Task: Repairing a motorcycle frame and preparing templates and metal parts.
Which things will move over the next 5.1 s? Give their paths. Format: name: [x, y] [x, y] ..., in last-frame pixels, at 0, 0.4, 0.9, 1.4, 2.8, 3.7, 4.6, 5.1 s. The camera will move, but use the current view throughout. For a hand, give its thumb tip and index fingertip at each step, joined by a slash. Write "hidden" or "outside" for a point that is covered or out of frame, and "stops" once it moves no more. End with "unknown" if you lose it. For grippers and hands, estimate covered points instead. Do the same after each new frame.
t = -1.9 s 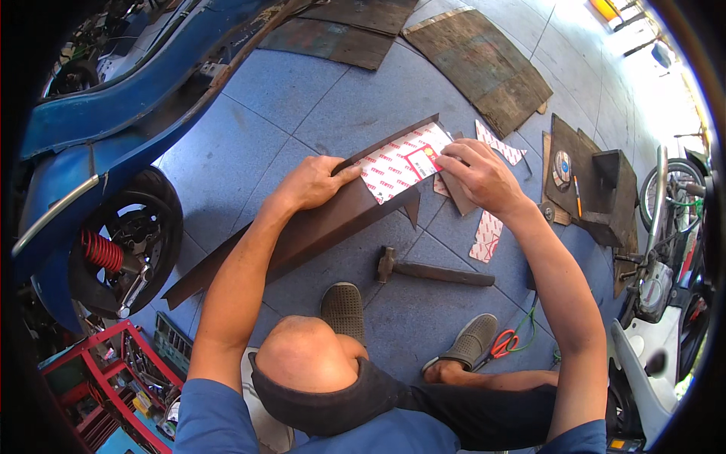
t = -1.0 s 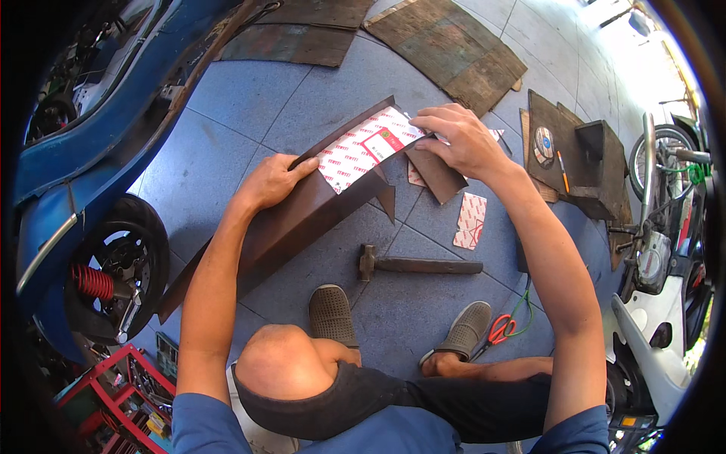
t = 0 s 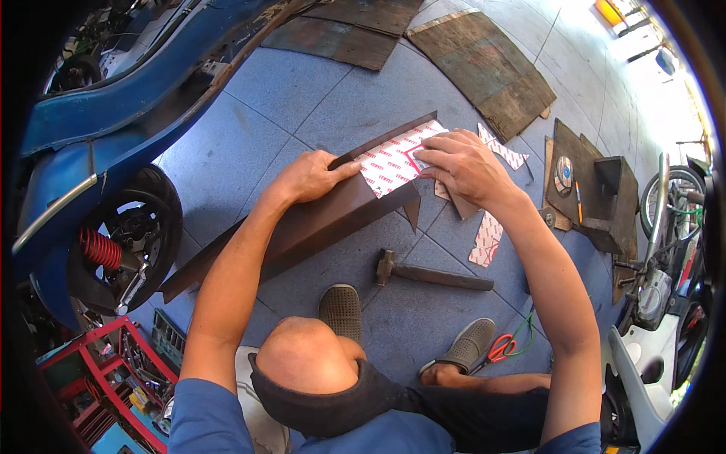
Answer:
white and red printed cardboard template: [397, 160] [398, 158] [395, 153] [402, 165] [407, 160] [405, 160] [406, 147] [406, 147]
left hand: [360, 167]/[336, 181] [363, 171]/[337, 181] [360, 165]/[336, 179] [368, 178]/[340, 187] [369, 176]/[337, 188] [367, 173]/[337, 185] [364, 168]/[333, 182] [362, 166]/[339, 162]
right hand: [425, 175]/[421, 154] [432, 165]/[430, 140] [431, 157]/[431, 143] [436, 180]/[436, 158] [431, 164]/[452, 136] [434, 173]/[449, 137] [436, 152]/[442, 126] [434, 158]/[447, 133]

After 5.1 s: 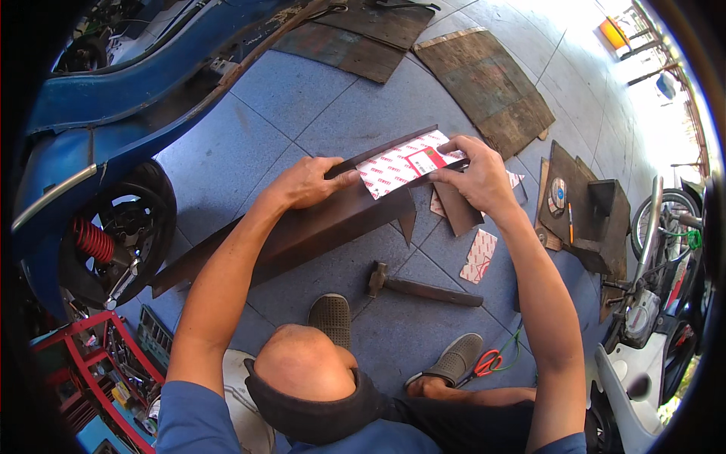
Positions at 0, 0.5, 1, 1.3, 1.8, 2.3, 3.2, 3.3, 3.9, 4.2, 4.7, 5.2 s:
left hand: [361, 179]/[337, 173] [347, 169]/[345, 164] [359, 169]/[346, 166] [363, 168]/[345, 165] [359, 160]/[345, 171] [361, 162]/[347, 169] [364, 167]/[347, 172] [364, 166]/[348, 170] [379, 159]/[362, 164] [376, 163]/[360, 162] stops
right hand: [432, 176]/[446, 151] [451, 144]/[454, 137] [442, 150]/[449, 138] [437, 145]/[446, 133] [440, 145]/[443, 136] [439, 154]/[449, 139] [434, 158]/[439, 139] [434, 158]/[438, 139] [432, 154]/[435, 134] [430, 156]/[436, 137] [437, 155]/[444, 135] [433, 151]/[435, 137]

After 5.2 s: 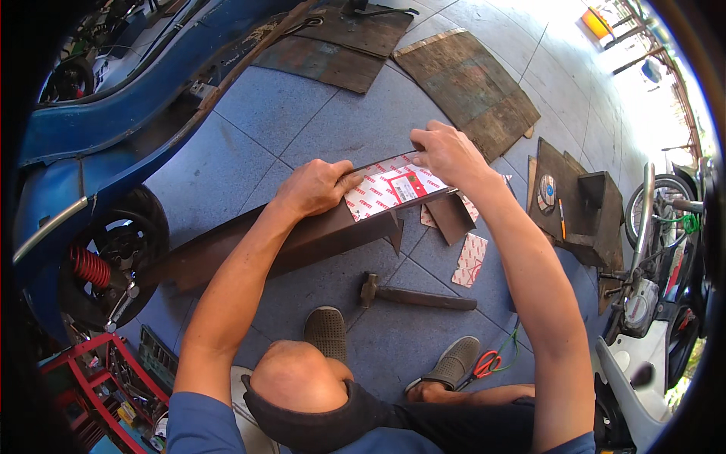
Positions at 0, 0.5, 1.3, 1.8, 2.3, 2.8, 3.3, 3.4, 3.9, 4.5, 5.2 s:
white and red printed cardboard template: [394, 186] [392, 188] [387, 187] [384, 187] [393, 182] [392, 185] [390, 201] [391, 204] [387, 204] [385, 194] [390, 188]
long brown steel channel: [309, 237] [306, 237] [308, 237] [305, 237] [311, 235] [311, 237] [305, 248] [306, 251] [307, 254] [310, 249] [313, 242]
left hand: [360, 179]/[347, 179] [359, 176]/[349, 178] [359, 178]/[345, 180] [351, 181]/[347, 175] [350, 178]/[341, 178] [348, 178]/[338, 178] [356, 192]/[345, 190] [355, 195]/[347, 192] [346, 200]/[339, 198] [346, 190]/[332, 194] [345, 184]/[329, 192]
right hand: [418, 160]/[419, 146] [419, 159]/[414, 150] [407, 160]/[407, 156] [407, 160]/[405, 156] [434, 134]/[428, 122] [422, 152]/[423, 150] [398, 178]/[402, 169] [399, 180]/[404, 172] [398, 175]/[404, 170] [400, 168]/[406, 143] [417, 156]/[420, 145]

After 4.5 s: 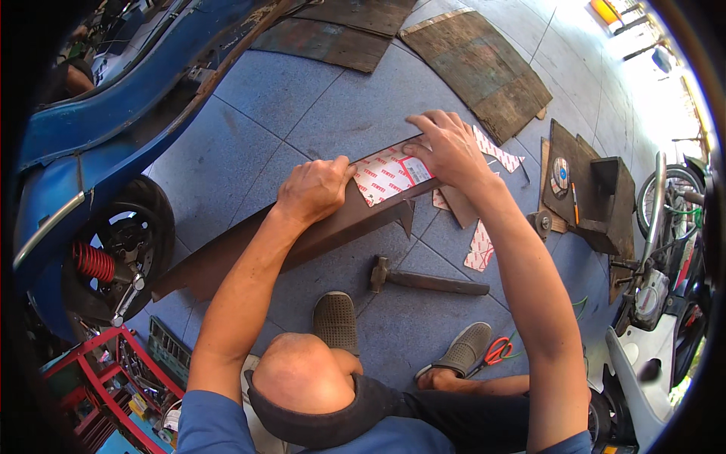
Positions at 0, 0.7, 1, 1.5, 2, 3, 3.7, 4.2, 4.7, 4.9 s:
white and red printed cardboard template: [392, 174] [397, 168] [399, 170] [399, 175] [391, 168] [406, 169] [406, 168] [401, 178] [409, 178] [409, 176]
long brown steel channel: [315, 233] [317, 225] [318, 226] [320, 228] [333, 217] [334, 233] stops
thin white marking stick: hidden hidden hidden hidden hidden [452, 172] [407, 172] [440, 175] [468, 178] [467, 174]
left hand: [351, 170]/[337, 175] [350, 165]/[333, 173] [359, 168]/[336, 175] [360, 171]/[343, 177] [356, 166]/[336, 174] [367, 172]/[349, 182] [373, 172]/[353, 187] stops
right hand: [407, 147]/[413, 121] [424, 135]/[427, 123] [425, 136]/[429, 127] [484, 109]/[487, 92] [547, 155]/[553, 152] [468, 173]/[470, 169] [409, 210]/[402, 205] [431, 200]/[421, 194] [479, 174]/[472, 169] [482, 168]/[475, 163]

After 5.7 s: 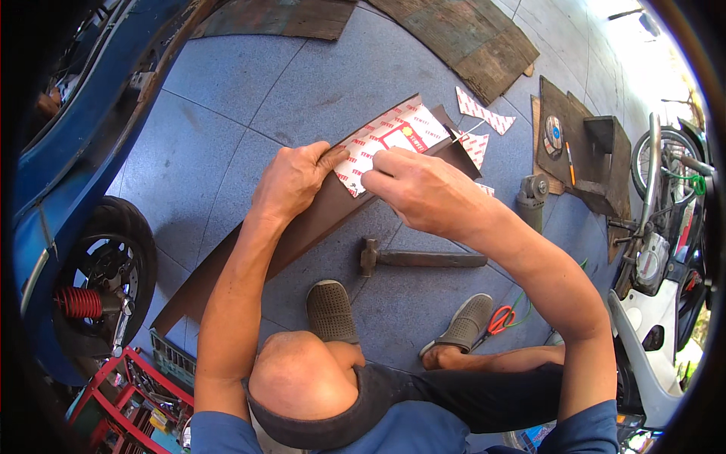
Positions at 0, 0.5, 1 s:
right hand: [390, 193]/[380, 185] [409, 181]/[399, 174] [481, 140]/[475, 132]

